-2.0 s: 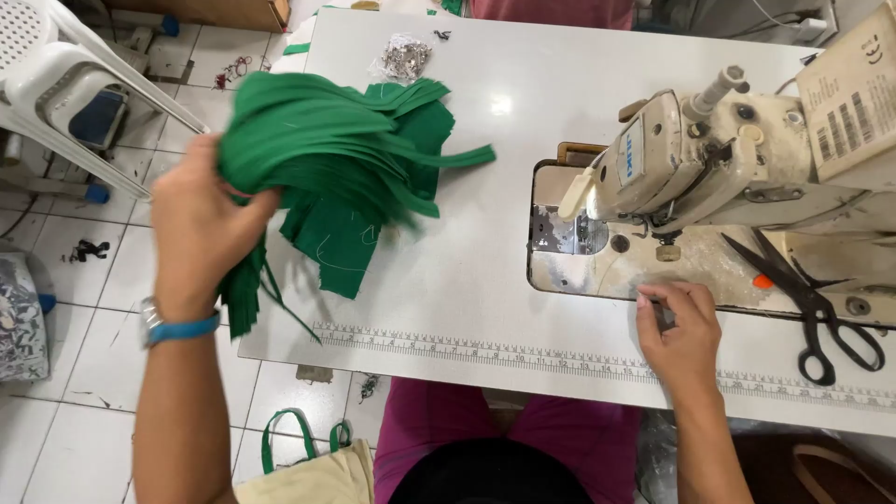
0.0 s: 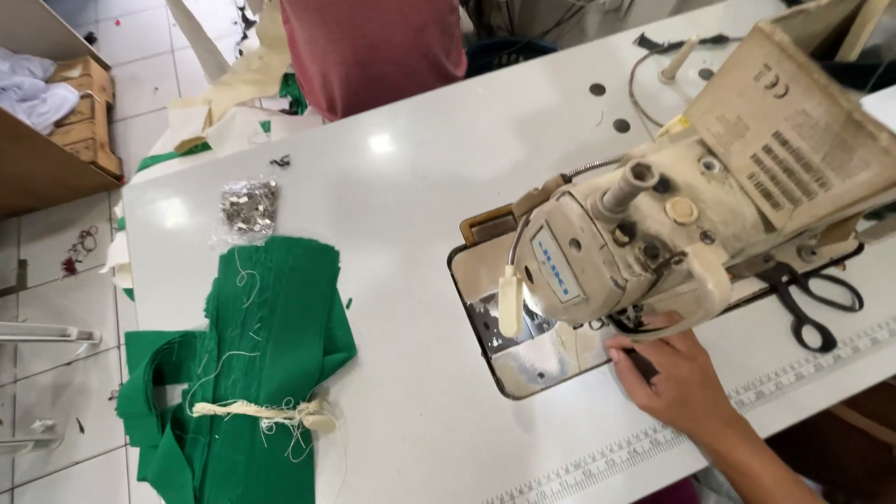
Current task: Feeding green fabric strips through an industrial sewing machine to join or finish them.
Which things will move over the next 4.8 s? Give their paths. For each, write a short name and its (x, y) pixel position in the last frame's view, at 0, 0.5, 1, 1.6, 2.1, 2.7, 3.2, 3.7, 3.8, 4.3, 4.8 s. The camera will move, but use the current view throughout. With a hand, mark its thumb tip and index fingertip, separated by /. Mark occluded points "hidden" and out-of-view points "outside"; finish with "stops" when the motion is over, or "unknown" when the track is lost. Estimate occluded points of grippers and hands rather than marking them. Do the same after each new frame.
tied bundle of green fabric strips: (259, 375) (259, 375) (259, 375) (261, 353) (377, 399) (354, 402) (314, 426) stops
green fabric strip: hidden hidden hidden hidden (413, 401) (532, 432) outside outside (622, 502) outside (579, 454)
right hand: (616, 343)/(609, 345) (612, 350)/(609, 350) (618, 357)/(613, 354) (614, 359)/(606, 351) (417, 440)/(407, 411) (607, 409)/(580, 398) outside (659, 491)/(643, 474) (644, 454)/(632, 447) outside (610, 450)/(592, 431)

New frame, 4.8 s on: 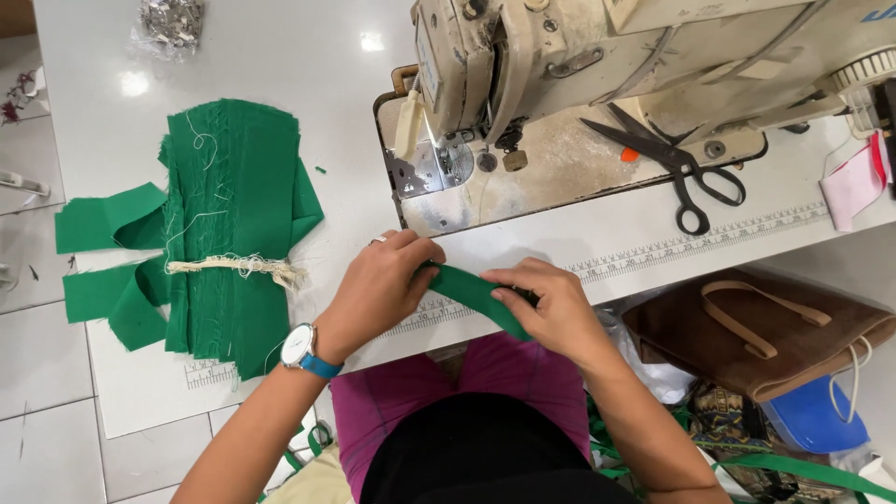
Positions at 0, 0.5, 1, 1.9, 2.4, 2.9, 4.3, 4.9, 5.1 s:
green fabric strip: (469, 293) (458, 286) (452, 279) (450, 273) (450, 268) (452, 255) (460, 258) (449, 253) (454, 250)
left hand: (433, 272)/(438, 264) (429, 257)/(433, 256) (423, 270)/(433, 259) (469, 255)/(462, 222) (468, 251)/(462, 218) (468, 232)/(458, 198) (469, 224)/(462, 193) (471, 259)/(474, 252) (471, 257)/(476, 249)
right hand: (496, 291)/(484, 274) (498, 288)/(479, 277) (497, 286)/(474, 281) (497, 210)/(463, 197) (489, 192)/(453, 183) (492, 184)/(498, 190) (487, 180)/(489, 183) (491, 167)/(485, 156) (490, 209)/(475, 203)

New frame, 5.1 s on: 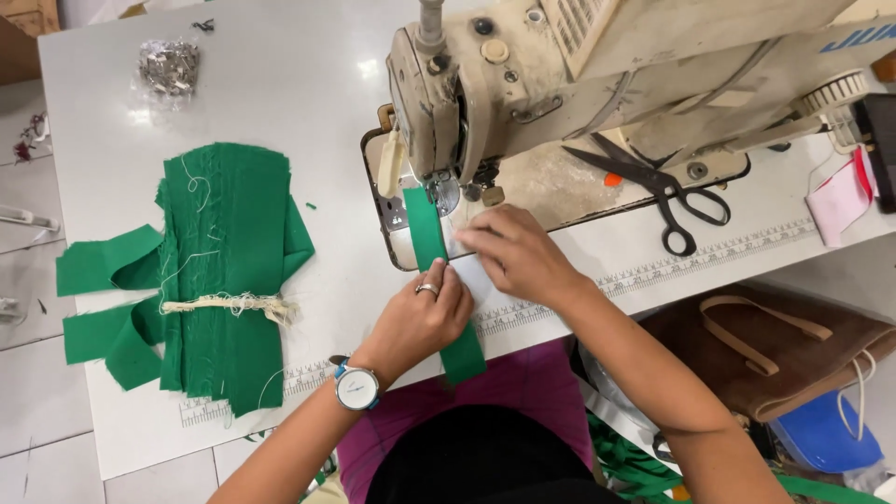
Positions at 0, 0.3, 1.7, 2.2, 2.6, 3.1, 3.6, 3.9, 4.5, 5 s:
green fabric strip: (440, 283) (443, 278) (440, 292) (442, 284) (436, 277) (430, 257) (427, 244) (432, 251) (432, 250) (424, 248)
left hand: (456, 290)/(461, 282) (461, 292)/(470, 281) (461, 304)/(461, 303) (462, 307)/(469, 296) (451, 284)/(457, 276) (442, 254)/(447, 244) (454, 278)/(459, 267) (453, 289)/(457, 287) (455, 283)/(458, 286) (453, 294)/(451, 296)
right hand: (473, 243)/(458, 237) (470, 253)/(451, 252) (792, 167)/(800, 162) (478, 286)/(456, 282) (469, 269)/(446, 261) (462, 244)/(428, 228) (494, 260)/(467, 240) (527, 291)/(511, 271) (755, 197)/(751, 182) (758, 152)/(802, 118)

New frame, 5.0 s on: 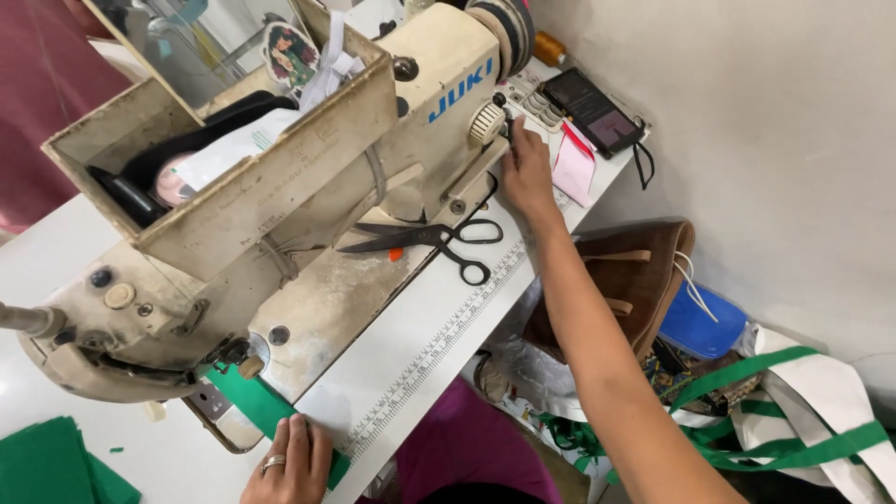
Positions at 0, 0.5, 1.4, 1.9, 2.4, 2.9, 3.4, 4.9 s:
green fabric strip: (259, 403) (267, 399) (267, 386) (252, 373) (236, 356) (228, 357) (227, 355) (157, 301)
left hand: (311, 426)/(313, 427) (327, 438)/(325, 427) (325, 443)/(331, 423) (301, 425)/(307, 409) (282, 398)/(285, 385) (286, 402)/(292, 390) (298, 413)/(304, 405) (131, 447)/(98, 446)
right hand: (504, 150)/(516, 112) (451, 268)/(437, 276) (358, 399)/(319, 409) (331, 387)/(296, 392) (314, 369)/(268, 371) (321, 369)/(275, 375) (328, 380)/(288, 392) (315, 355)/(284, 354)

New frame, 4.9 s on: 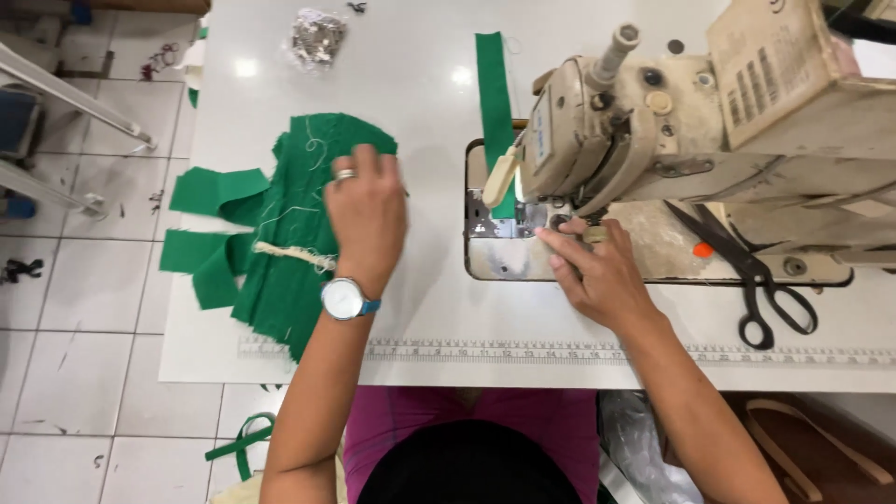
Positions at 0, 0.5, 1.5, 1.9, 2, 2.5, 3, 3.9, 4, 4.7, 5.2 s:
green fabric strip: (371, 161) (368, 185) (518, 325) (517, 327) (516, 326) (520, 326) (514, 305) (513, 303) stops
left hand: (399, 197)/(392, 177) (351, 181)/(349, 180) (485, 288)/(492, 291) (488, 296)/(485, 299) (485, 300)/(485, 301) (503, 306)/(517, 268) (493, 267)/(518, 232) (496, 264)/(518, 234) (496, 262)/(519, 233) (511, 257)/(526, 248) (500, 259)/(522, 237)
right hand: (558, 261)/(539, 238) (542, 271)/(531, 253) (548, 333)/(541, 313) (556, 336)/(532, 322) (555, 336)/(532, 324) (518, 353)/(525, 325) (513, 306)/(518, 285) (516, 295)/(516, 278) (517, 295)/(517, 278) (515, 292)/(518, 280) (516, 285)/(513, 263)

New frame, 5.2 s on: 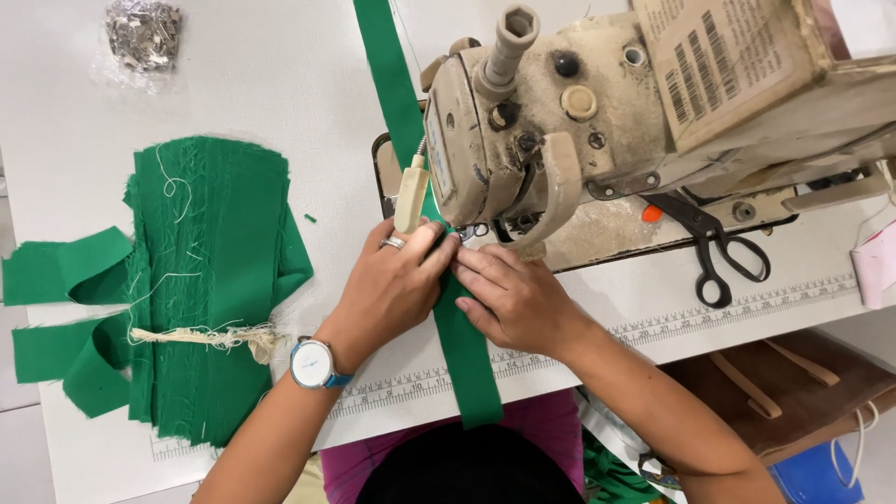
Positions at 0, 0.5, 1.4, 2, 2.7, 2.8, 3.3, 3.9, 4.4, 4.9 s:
green fabric strip: (454, 315) (445, 300) (447, 292) (450, 290) (443, 270) (443, 267) (439, 245) (439, 246) (436, 243) (435, 232)
left hand: (437, 267)/(456, 238) (479, 417)/(475, 394) (475, 332)/(484, 317) (448, 303)/(467, 278) (441, 262)/(451, 246) (439, 259)/(449, 245) (454, 271)/(467, 264) (456, 308)/(478, 294) (448, 315)/(475, 305) (444, 299)/(471, 287)
right hand: (458, 299)/(451, 272) (511, 308)/(493, 289) (495, 383)/(469, 358) (489, 370)/(467, 345) (478, 305)/(456, 289) (481, 306)/(454, 286) (500, 346)/(486, 306) (496, 362)/(480, 320) (491, 374)/(472, 338) (486, 346)/(470, 321)

